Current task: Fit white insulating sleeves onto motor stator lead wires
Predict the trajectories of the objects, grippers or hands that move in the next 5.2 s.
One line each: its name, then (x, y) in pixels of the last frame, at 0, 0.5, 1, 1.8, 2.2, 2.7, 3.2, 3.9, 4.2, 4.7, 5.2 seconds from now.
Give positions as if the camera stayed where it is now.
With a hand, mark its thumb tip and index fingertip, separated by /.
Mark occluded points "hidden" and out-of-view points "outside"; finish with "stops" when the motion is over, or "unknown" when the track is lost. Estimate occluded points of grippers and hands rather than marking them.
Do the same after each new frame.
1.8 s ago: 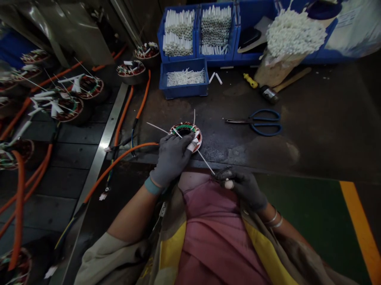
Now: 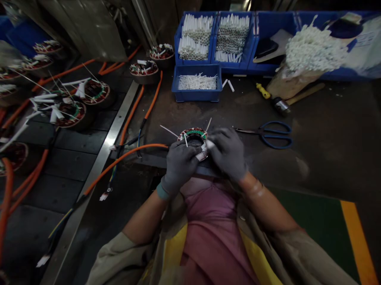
white cable tie: hidden hidden hidden (237, 129) (213, 173) (200, 161) (202, 159) (198, 149) hidden hidden hidden
left hand: (204, 152)/(201, 154) (207, 152)/(200, 155) (206, 143)/(199, 141) (195, 137)/(197, 134) (201, 161)/(202, 147) (200, 159)/(198, 135) (199, 155)/(207, 148) (196, 157)/(196, 159) (193, 157)/(196, 151) (194, 152)/(195, 147) (197, 152)/(198, 142)
right hand: (207, 146)/(203, 148) (201, 142)/(199, 143) (235, 115)/(231, 116) (263, 141)/(265, 141) (228, 194)/(229, 192) (206, 162)/(207, 159) (207, 165)/(203, 159) (201, 151)/(199, 154) (220, 115)/(219, 114) (321, 77)/(322, 70) unknown

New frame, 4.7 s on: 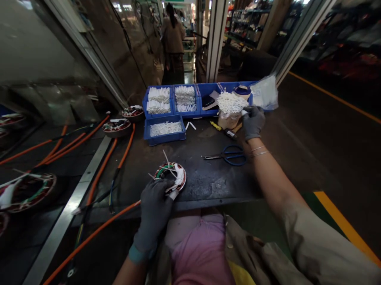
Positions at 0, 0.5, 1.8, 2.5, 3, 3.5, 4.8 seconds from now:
white cable tie: hidden hidden (182, 195) (176, 188) (176, 185) (175, 181) hidden
left hand: (173, 188)/(174, 183) (175, 187)/(175, 178) (180, 192)/(174, 169) (177, 192)/(168, 168) (176, 187)/(178, 179) (176, 187)/(179, 181) (177, 189)/(176, 179)

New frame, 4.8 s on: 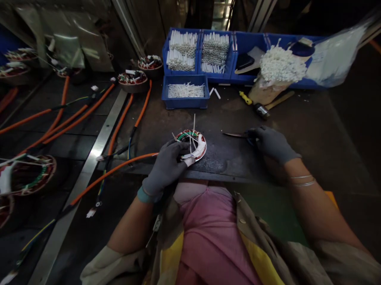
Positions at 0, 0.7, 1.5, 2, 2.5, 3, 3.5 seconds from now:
blue-handled scissors: (249, 136) (247, 127) (224, 120) (221, 151) (213, 145) (220, 155) (216, 137)
left hand: (193, 157)/(192, 147) (198, 142)/(198, 143) (197, 142)/(197, 143) (194, 145)/(195, 143) (195, 145)/(197, 142) (179, 94)/(177, 76) (184, 119)/(186, 119)
right hand: (259, 138)/(250, 132) (231, 130)/(229, 137) (205, 132)/(206, 135) (226, 159)/(232, 153) (220, 152)/(223, 143) (220, 161)/(224, 153) (217, 144)/(224, 137)

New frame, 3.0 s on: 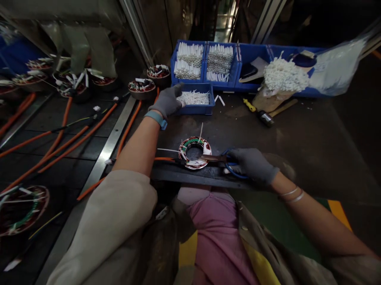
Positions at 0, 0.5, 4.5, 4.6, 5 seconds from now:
motor stator with orange cable: (195, 153) (195, 153) (197, 140) (197, 143) (197, 152)
blue-handled scissors: (225, 161) (222, 143) (253, 136) stops
left hand: (185, 102)/(183, 85) (190, 126)/(192, 126) (210, 152)/(198, 152) (209, 154)/(199, 149) (207, 168)/(192, 162)
right hand: (224, 167)/(229, 159) (221, 150)/(228, 143) (212, 170)/(210, 161) (246, 174)/(244, 168) (313, 183)/(309, 181)

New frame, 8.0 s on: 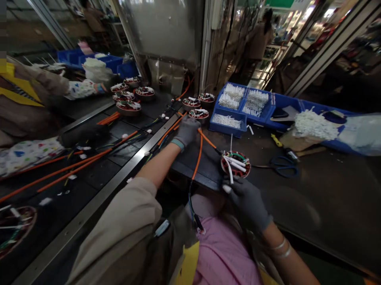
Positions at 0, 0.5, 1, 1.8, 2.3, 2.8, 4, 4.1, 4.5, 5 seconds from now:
motor stator with orange cable: (236, 165) (237, 147) (234, 148) (227, 157) stops
white cable tie: hidden hidden hidden hidden hidden hidden hidden (247, 180) (241, 178) (232, 165)
left hand: (201, 128)/(201, 129) (216, 212)/(218, 209) unknown
right hand: (227, 185)/(223, 183) (244, 174)/(238, 176) (231, 170)/(228, 171) (237, 191)/(235, 178) (239, 237)/(238, 240) (298, 156)/(295, 151) unknown

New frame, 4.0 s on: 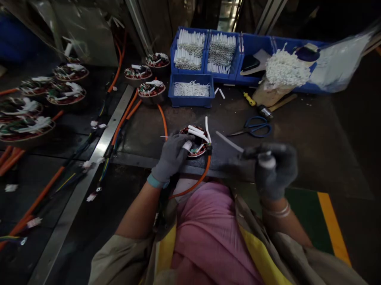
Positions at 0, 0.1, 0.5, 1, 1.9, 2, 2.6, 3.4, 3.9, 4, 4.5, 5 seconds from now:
white cable tie: hidden (217, 161) (210, 160) (199, 148) (200, 147) (200, 148) (190, 153) hidden hidden hidden hidden hidden
white insulating sleeve: (222, 93) (222, 93) (222, 93) (222, 93) (222, 93) (222, 93) (222, 93) (223, 130) (219, 136) (216, 136) (218, 144) (215, 174)
left hand: (189, 143)/(196, 139) (191, 144)/(197, 141) (197, 145)/(200, 145) (196, 143)/(199, 137) (201, 151)/(201, 149) (200, 154)/(200, 150) (199, 153)/(192, 155) (179, 175)/(180, 178) (180, 198)/(182, 195) (176, 208)/(178, 205) (141, 174)/(142, 171) (205, 161)/(199, 141)

